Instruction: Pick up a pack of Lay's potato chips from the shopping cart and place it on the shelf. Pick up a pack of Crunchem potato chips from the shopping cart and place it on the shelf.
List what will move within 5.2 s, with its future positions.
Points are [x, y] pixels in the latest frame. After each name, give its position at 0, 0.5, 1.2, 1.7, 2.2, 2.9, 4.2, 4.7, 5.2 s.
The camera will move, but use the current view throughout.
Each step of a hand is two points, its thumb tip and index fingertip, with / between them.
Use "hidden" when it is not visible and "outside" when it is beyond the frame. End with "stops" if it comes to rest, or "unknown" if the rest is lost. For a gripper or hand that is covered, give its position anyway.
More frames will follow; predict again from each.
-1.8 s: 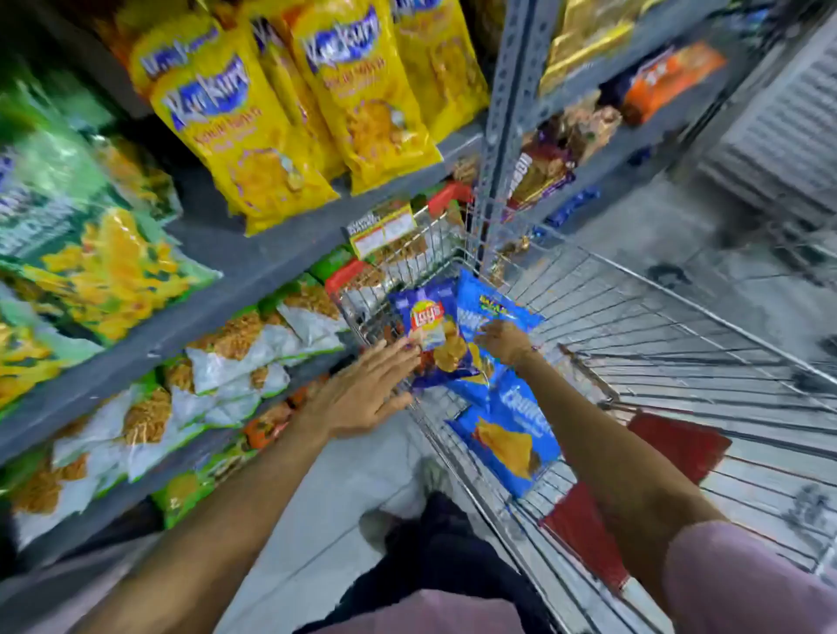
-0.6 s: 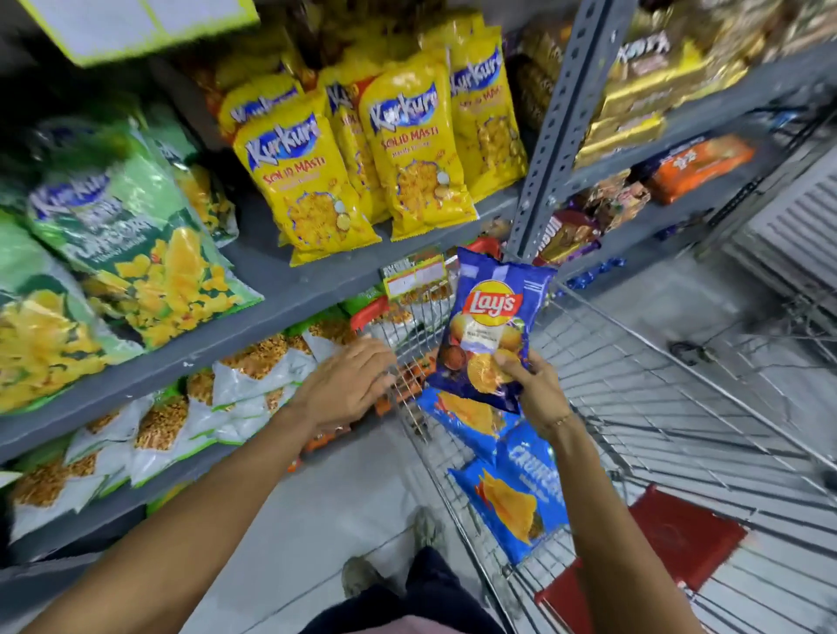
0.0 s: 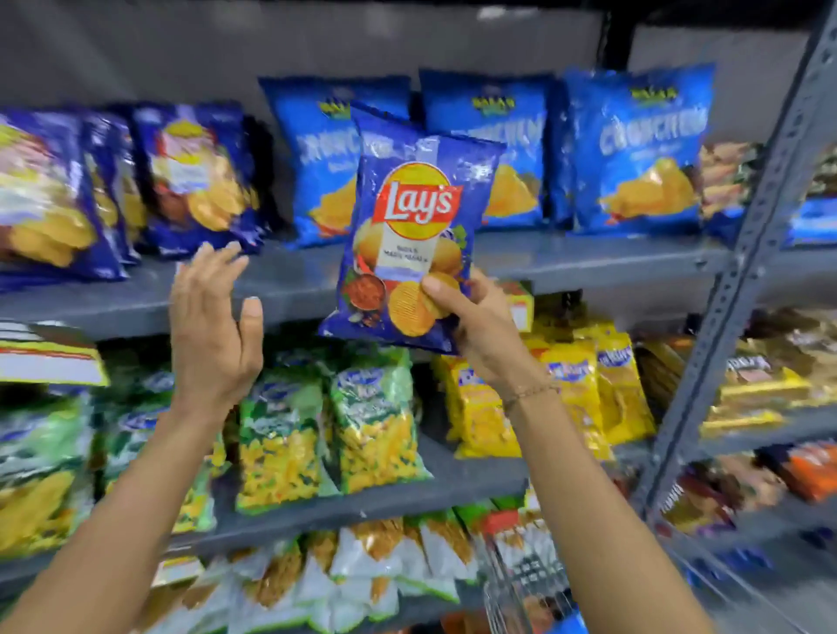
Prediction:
dark blue Lay's chips bag: [411, 233] [200, 158] [195, 188] [203, 187] stops
blue Balaji Crunchem chips bag: [438, 359] [438, 359] [438, 359] [438, 359] [438, 359] [647, 605] [578, 226] [395, 139] [379, 167]
left hand: [249, 293]/[241, 259] [120, 297]/[124, 285] [116, 299]/[132, 301] [327, 337]/[341, 332] [588, 589]/[588, 583] [575, 621]/outside [497, 256]/[491, 251] [335, 161]/[329, 157] [328, 180]/[318, 180]
right hand: [423, 290]/[419, 269] [226, 196]/[227, 186] [220, 218]/[245, 212] [397, 327]/[386, 318] outside outside [654, 258]/[645, 250] [445, 148]/[443, 148] [432, 167]/[436, 170]

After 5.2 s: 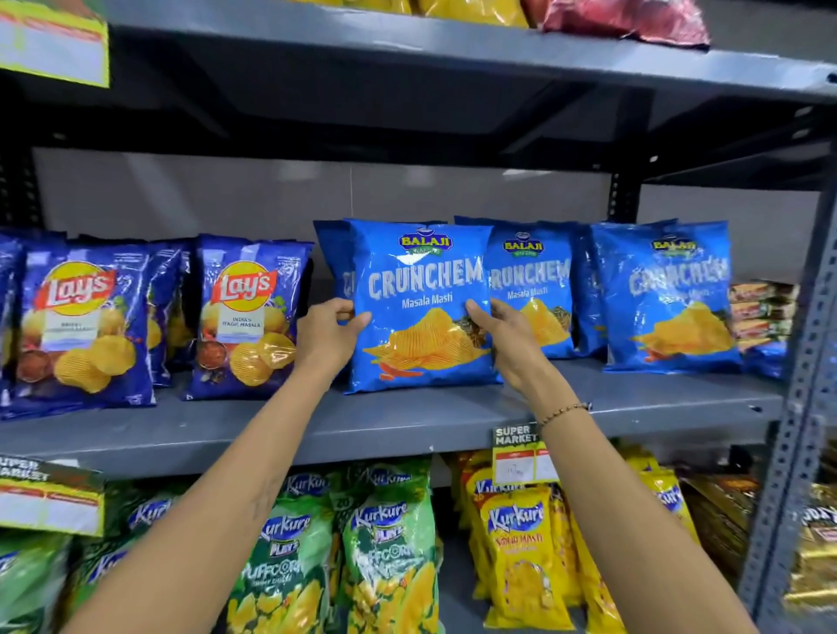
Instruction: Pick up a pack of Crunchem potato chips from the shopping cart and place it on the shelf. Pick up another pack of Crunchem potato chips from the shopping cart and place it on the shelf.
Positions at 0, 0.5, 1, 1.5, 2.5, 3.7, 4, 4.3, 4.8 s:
blue Balaji Crunchem chips bag: outside outside outside outside outside [675, 438] [604, 289] [599, 288] [585, 298]
left hand: [368, 312]/[357, 310] [474, 385]/[465, 387] outside outside outside [640, 413]/[582, 426] [571, 261]/[504, 284] [574, 267]/[527, 284] [559, 279]/[535, 302]
right hand: [470, 304]/[471, 304] [536, 388]/[526, 378] outside outside outside [768, 464]/[742, 462] [672, 276]/[678, 289] [652, 270]/[665, 285] [629, 286]/[645, 296]

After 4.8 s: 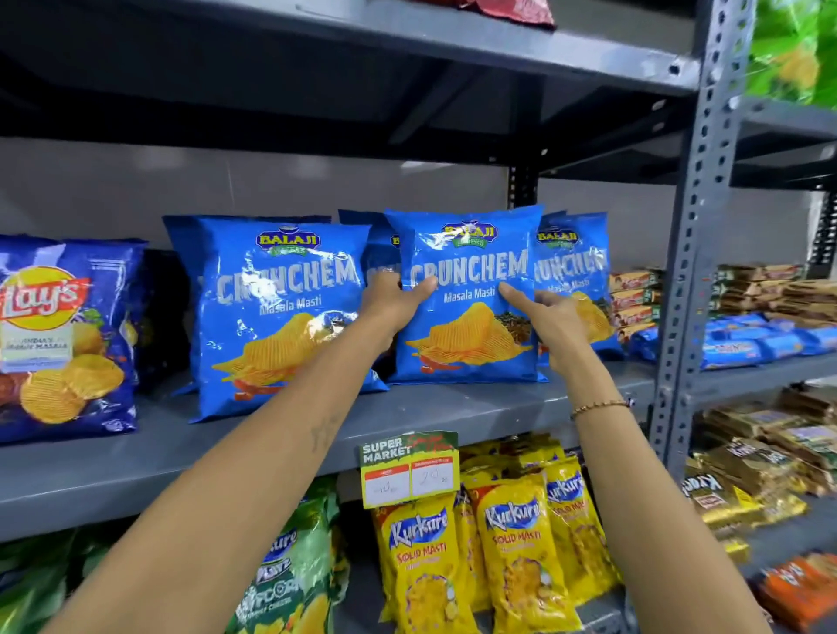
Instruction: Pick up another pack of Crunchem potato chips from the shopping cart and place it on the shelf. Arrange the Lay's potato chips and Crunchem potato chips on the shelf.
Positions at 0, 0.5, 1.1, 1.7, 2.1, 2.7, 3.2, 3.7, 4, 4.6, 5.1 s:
dark blue Lay's chips bag: [50, 336] [50, 336] [44, 334] [29, 333] [24, 331] [11, 333] stops
blue Balaji Crunchem chips bag: [282, 314] [282, 314] [282, 314] [282, 314] [282, 314] [282, 314] [272, 305] [254, 296] [247, 301] stops
blue Balaji Crunchem chips bag: [467, 294] [465, 301] [465, 301] [465, 301] [465, 301] [465, 301] [465, 301] [465, 301] [465, 301] [470, 298] [443, 293]
left hand: [436, 275]/[412, 300] [376, 296]/[373, 298] outside outside outside [159, 380]/[146, 348] [231, 397]/[204, 394] [210, 405]/[171, 384] [242, 370]/[225, 376] [436, 366]/[414, 356] [419, 368]/[391, 359]
right hand: [506, 280]/[530, 289] [477, 298]/[476, 289] [45, 421]/[115, 382] [37, 427]/[101, 382] [33, 430]/[99, 378] [276, 331]/[319, 305] [307, 383]/[353, 368] [281, 389]/[338, 340] [329, 359]/[359, 333] [500, 364]/[532, 342] [474, 362]/[497, 340]

